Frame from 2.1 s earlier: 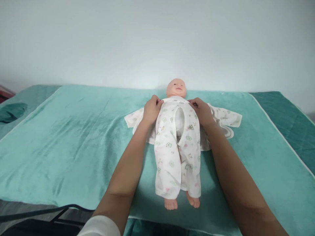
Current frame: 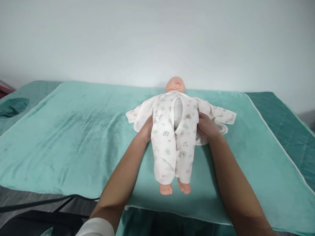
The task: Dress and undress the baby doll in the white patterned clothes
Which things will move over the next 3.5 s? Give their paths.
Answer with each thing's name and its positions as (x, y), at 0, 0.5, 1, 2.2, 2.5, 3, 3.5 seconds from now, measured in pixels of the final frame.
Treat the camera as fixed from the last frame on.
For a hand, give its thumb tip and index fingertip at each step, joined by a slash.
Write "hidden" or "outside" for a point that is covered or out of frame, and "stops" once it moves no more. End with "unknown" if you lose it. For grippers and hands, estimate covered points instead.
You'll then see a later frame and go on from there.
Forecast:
right hand: (187, 119)/(186, 115) (187, 114)/(186, 111) (185, 114)/(184, 114) (188, 114)/(188, 116) (191, 113)/(190, 111) stops

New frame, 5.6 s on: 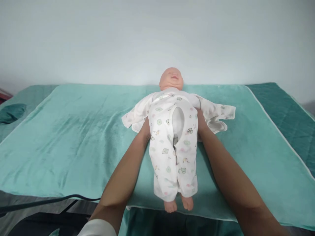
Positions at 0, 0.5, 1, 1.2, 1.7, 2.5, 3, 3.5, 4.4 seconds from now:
baby doll: (173, 115) (173, 116) (172, 114) (172, 114) (171, 114) (171, 114) (172, 115) (172, 107) (171, 115)
white patterned baby shirt: (174, 104) (174, 103) (173, 104) (172, 104) (172, 104) (172, 108) (173, 109) (173, 104) (174, 111)
white patterned baby pants: (174, 146) (174, 146) (174, 142) (173, 141) (168, 140) (172, 145) stops
right hand: (182, 113)/(186, 116) (184, 111)/(186, 114) (187, 109)/(186, 111) (192, 103)/(191, 102) (176, 99)/(179, 100) (194, 111)/(190, 105) (185, 136)/(183, 132) (181, 131)/(179, 126) (188, 142)/(187, 145)

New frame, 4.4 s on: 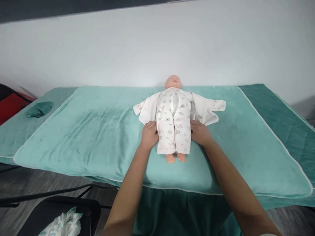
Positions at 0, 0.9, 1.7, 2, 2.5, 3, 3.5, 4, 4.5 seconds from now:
left hand: (156, 130)/(159, 132) (150, 126)/(155, 126) (150, 126)/(155, 126) (149, 125)/(153, 125) (144, 114)/(144, 117) (151, 119)/(148, 119) (176, 116)/(174, 119) (170, 88)/(171, 88) (172, 85)/(173, 86)
right hand: (187, 130)/(186, 133) (207, 117)/(215, 115) (187, 98)/(186, 99) (179, 89)/(178, 90) (180, 93)/(182, 93) (180, 93)/(178, 92) (181, 92)/(179, 90) (181, 89)/(178, 87) (176, 89)/(175, 88)

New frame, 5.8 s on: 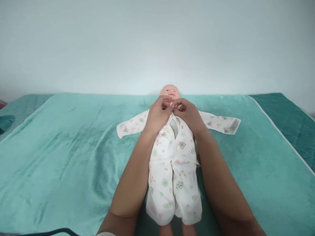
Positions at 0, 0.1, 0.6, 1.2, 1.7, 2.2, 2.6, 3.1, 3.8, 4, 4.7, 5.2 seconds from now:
left hand: (174, 105)/(173, 100) (172, 106)/(172, 100) (171, 108)/(173, 101) (165, 108)/(172, 106) (163, 108)/(172, 106) (163, 108)/(169, 109) (162, 110)/(169, 108) (168, 121)/(169, 119) (172, 117)/(172, 118) (172, 117)/(172, 117) (170, 118)/(170, 117) (169, 117)/(169, 117)
right hand: (173, 110)/(172, 107) (173, 109)/(172, 107) (173, 112)/(172, 106) (173, 111)/(173, 106) (178, 108)/(174, 108) (178, 108)/(173, 108) (178, 112)/(172, 111) (176, 124)/(178, 125) (180, 122)/(180, 121) (180, 121)/(178, 120) (174, 123)/(176, 124) (177, 120)/(176, 119)

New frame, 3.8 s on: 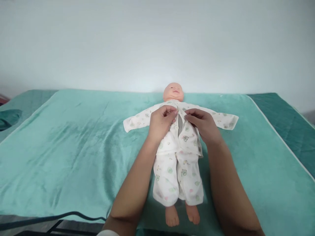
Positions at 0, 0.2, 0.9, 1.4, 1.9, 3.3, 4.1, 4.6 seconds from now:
left hand: (177, 111)/(177, 112) (177, 111)/(177, 112) (176, 111)/(175, 111) (175, 111)/(174, 111) (177, 112)/(175, 112) (170, 107)/(173, 104) (173, 104)/(174, 102) (171, 104)/(176, 102)
right hand: (185, 116)/(184, 115) (184, 115)/(183, 114) (179, 116)/(181, 118) (182, 114)/(181, 113) (181, 114)/(177, 111) (188, 109)/(187, 107) (179, 104)/(177, 104) (176, 105)/(175, 104)

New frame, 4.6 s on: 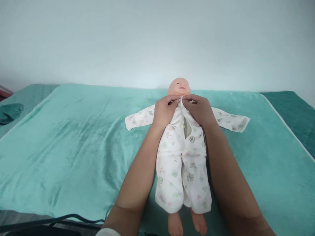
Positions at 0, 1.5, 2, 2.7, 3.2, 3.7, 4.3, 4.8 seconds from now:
left hand: (177, 101)/(183, 99) (175, 101)/(181, 99) (172, 108)/(181, 105) (186, 128)/(182, 131) (186, 127)/(182, 132) (188, 128)/(184, 134) (187, 130)/(182, 134) (184, 131)/(182, 133)
right hand: (183, 102)/(181, 102) (187, 104)/(179, 104) (197, 117)/(193, 117) (190, 132)/(191, 134) (190, 130)/(188, 128) (184, 138)/(187, 130) (182, 140)/(186, 130) (182, 140)/(185, 129)

